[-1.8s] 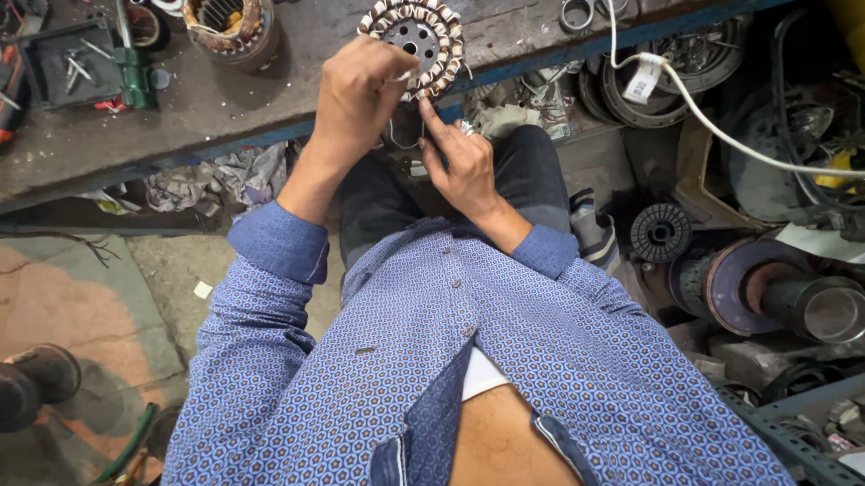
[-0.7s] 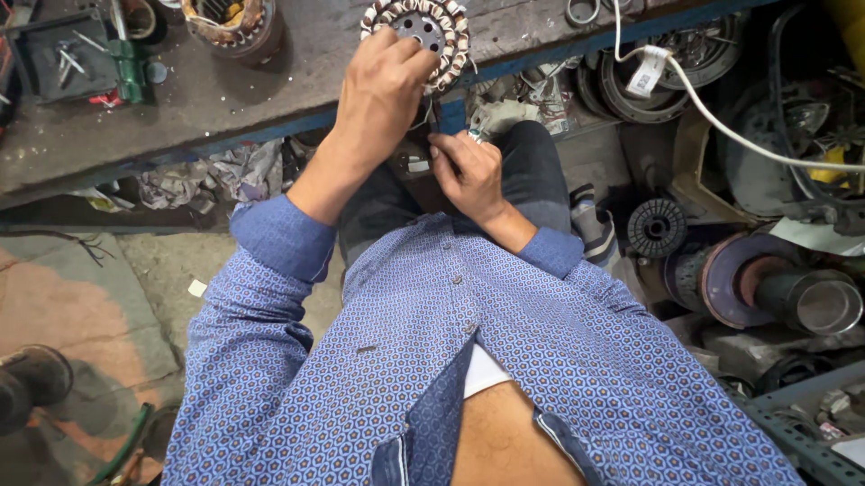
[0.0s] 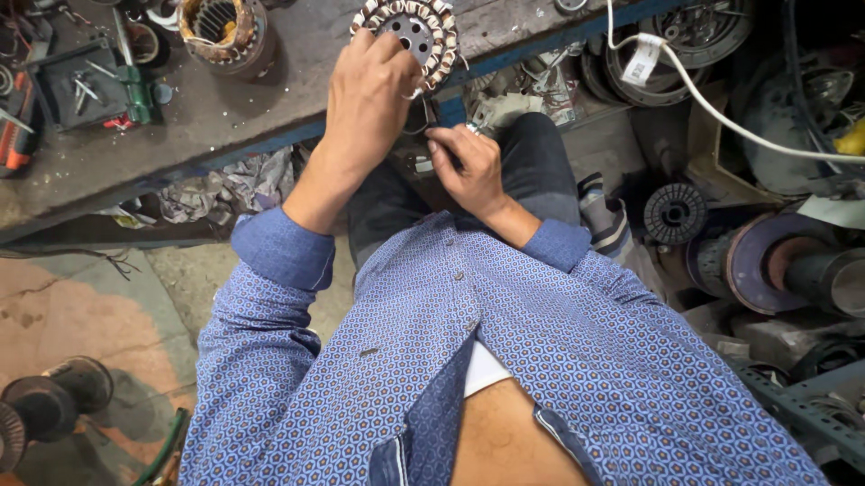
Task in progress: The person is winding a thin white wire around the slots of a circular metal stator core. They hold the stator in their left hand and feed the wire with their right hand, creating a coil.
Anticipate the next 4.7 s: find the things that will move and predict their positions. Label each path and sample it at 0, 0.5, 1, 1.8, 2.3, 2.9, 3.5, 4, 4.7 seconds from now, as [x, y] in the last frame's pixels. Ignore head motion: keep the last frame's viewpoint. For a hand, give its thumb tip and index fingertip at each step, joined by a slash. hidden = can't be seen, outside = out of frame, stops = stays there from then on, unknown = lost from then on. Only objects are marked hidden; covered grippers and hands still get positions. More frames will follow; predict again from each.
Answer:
thin white wire: [423, 124] [408, 140] [400, 119] [408, 119] [417, 110] [427, 104] [424, 117] [419, 104] [416, 128]
left hand: [415, 76]/[411, 74] [414, 78]/[407, 70] [418, 73]/[405, 69] [420, 75]/[414, 66] [417, 72]/[407, 67] [419, 112]/[413, 111] [427, 125]/[423, 108] [425, 96]/[415, 93] [413, 60]/[399, 54]
right hand: [432, 143]/[432, 134] [426, 124]/[431, 108] [398, 127]/[399, 132] [394, 154]/[409, 157] [436, 119]/[452, 104] [439, 113]/[443, 106] [454, 111]/[457, 115] [443, 111]/[444, 106] [459, 109]/[461, 107]

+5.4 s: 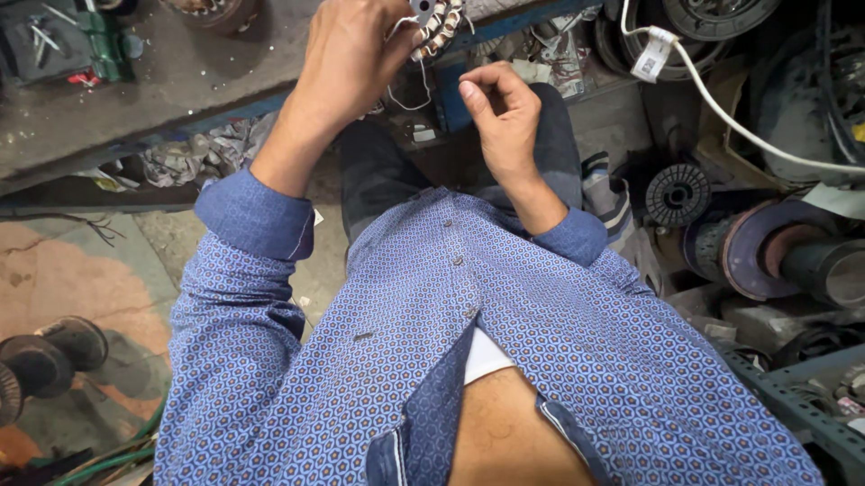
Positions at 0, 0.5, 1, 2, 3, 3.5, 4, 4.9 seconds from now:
left hand: [413, 38]/[402, 24] [414, 43]/[397, 37] [433, 24]/[414, 10] [415, 28]/[400, 28] outside/[503, 466] unknown
right hand: [464, 86]/[466, 83] [433, 86]/[443, 77] [433, 82]/[443, 75] [439, 85]/[447, 80] [458, 118]/[463, 119] [454, 142]/[460, 139] [464, 146]/[467, 141] [475, 134]/[480, 131]

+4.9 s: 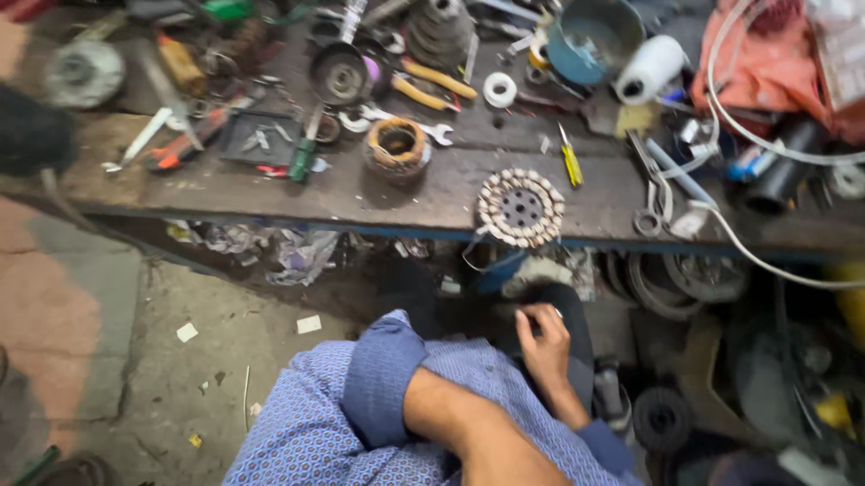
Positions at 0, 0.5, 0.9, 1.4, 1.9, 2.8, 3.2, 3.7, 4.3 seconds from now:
thin white wire: [476, 265] [476, 265] [476, 265] [472, 269] [463, 271] [466, 252] [455, 251] [452, 255] [475, 261]
right hand: [518, 313]/[522, 312] [508, 308]/[511, 308] [519, 294]/[523, 293] [515, 276]/[520, 272] [518, 275]/[524, 272] [482, 272]/[489, 259] [479, 264]/[480, 263] [477, 266]/[482, 266] [519, 276]/[522, 269]

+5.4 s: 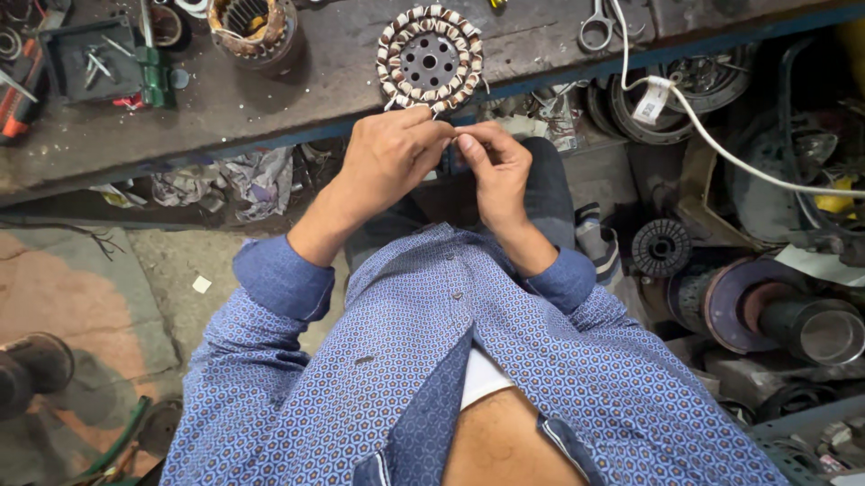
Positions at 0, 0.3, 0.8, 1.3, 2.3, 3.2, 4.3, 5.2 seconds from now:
thin white wire: [435, 119] [433, 117] [417, 132] [418, 143] [420, 138] [431, 147] [440, 127] [454, 101]
left hand: [445, 146]/[447, 136] [440, 139]/[447, 130] [421, 89]/[427, 82] [417, 82]/[428, 79] [424, 83]/[429, 85] [449, 99]/[451, 91] [437, 95]/[450, 75] [448, 85]/[454, 41]
right hand: [462, 141]/[457, 134] [467, 139]/[460, 136] [493, 125]/[489, 122] [497, 124]/[494, 122] [482, 132]/[480, 131] [469, 129]/[461, 132] [452, 117]/[452, 130] [454, 127]/[462, 125]

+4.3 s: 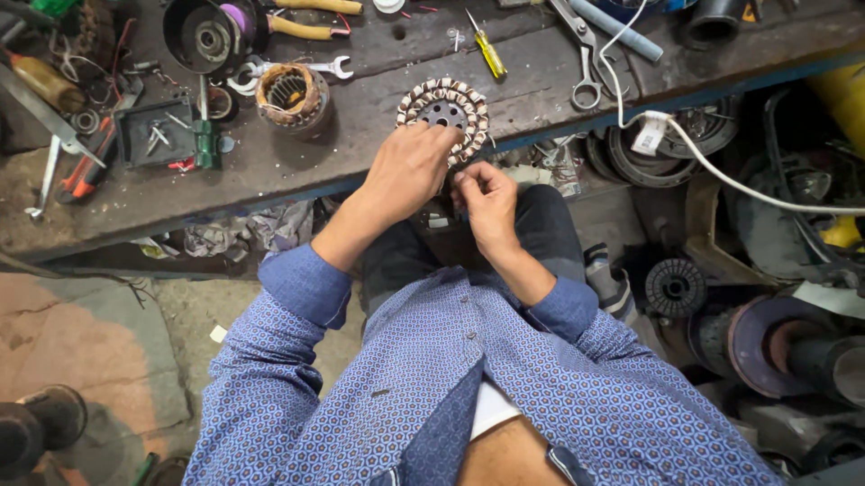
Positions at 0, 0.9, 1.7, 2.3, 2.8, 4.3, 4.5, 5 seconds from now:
thin white wire: [447, 182] [459, 161] [463, 165] [418, 158] [455, 173] [457, 205] [460, 200] [452, 164]
left hand: [444, 156]/[455, 140] [453, 148]/[458, 113] [443, 158]/[445, 103] [378, 122]/[388, 76] [405, 127]/[406, 75] [445, 389]/[481, 381] [428, 327]/[445, 310] [439, 151]/[435, 141]
right hand: [458, 173]/[458, 184] [460, 182]/[467, 180] [462, 188]/[470, 167] [479, 218]/[478, 208] [476, 195]/[470, 207] [462, 234]/[471, 236] [463, 232]/[470, 232] [448, 187]/[451, 160]

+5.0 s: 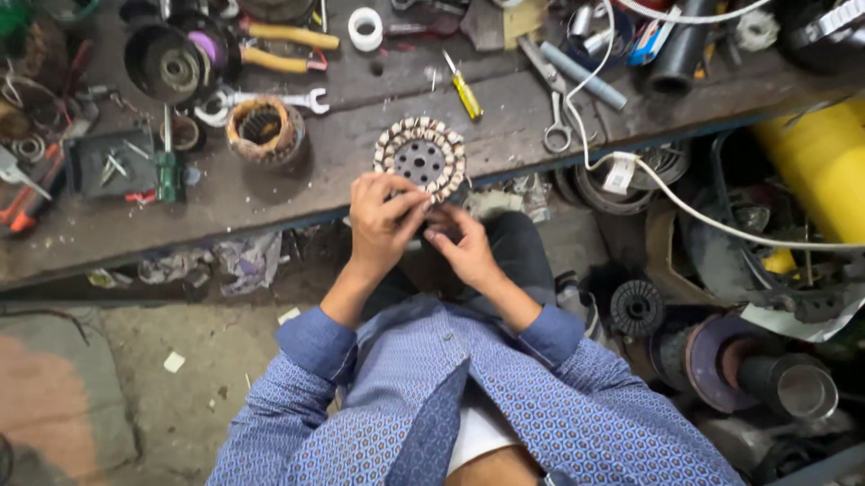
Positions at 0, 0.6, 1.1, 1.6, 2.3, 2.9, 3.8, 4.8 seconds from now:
thin white wire: [435, 213] [439, 223] [439, 209] [433, 240] [461, 261] [377, 240] [433, 266] [433, 228]
left hand: [425, 204]/[423, 196] [427, 213]/[425, 201] [429, 207]/[428, 194] [421, 219]/[422, 209] [440, 298]/[444, 292] [393, 305]/[391, 299] [437, 284]/[431, 267] [437, 259]/[417, 228]
right hand: [430, 234]/[432, 208] [443, 241]/[443, 242] [458, 208]/[457, 227] [454, 242]/[450, 253] [495, 230]/[490, 241] [459, 263]/[465, 244] [438, 276]/[437, 273] [430, 245]/[422, 252]

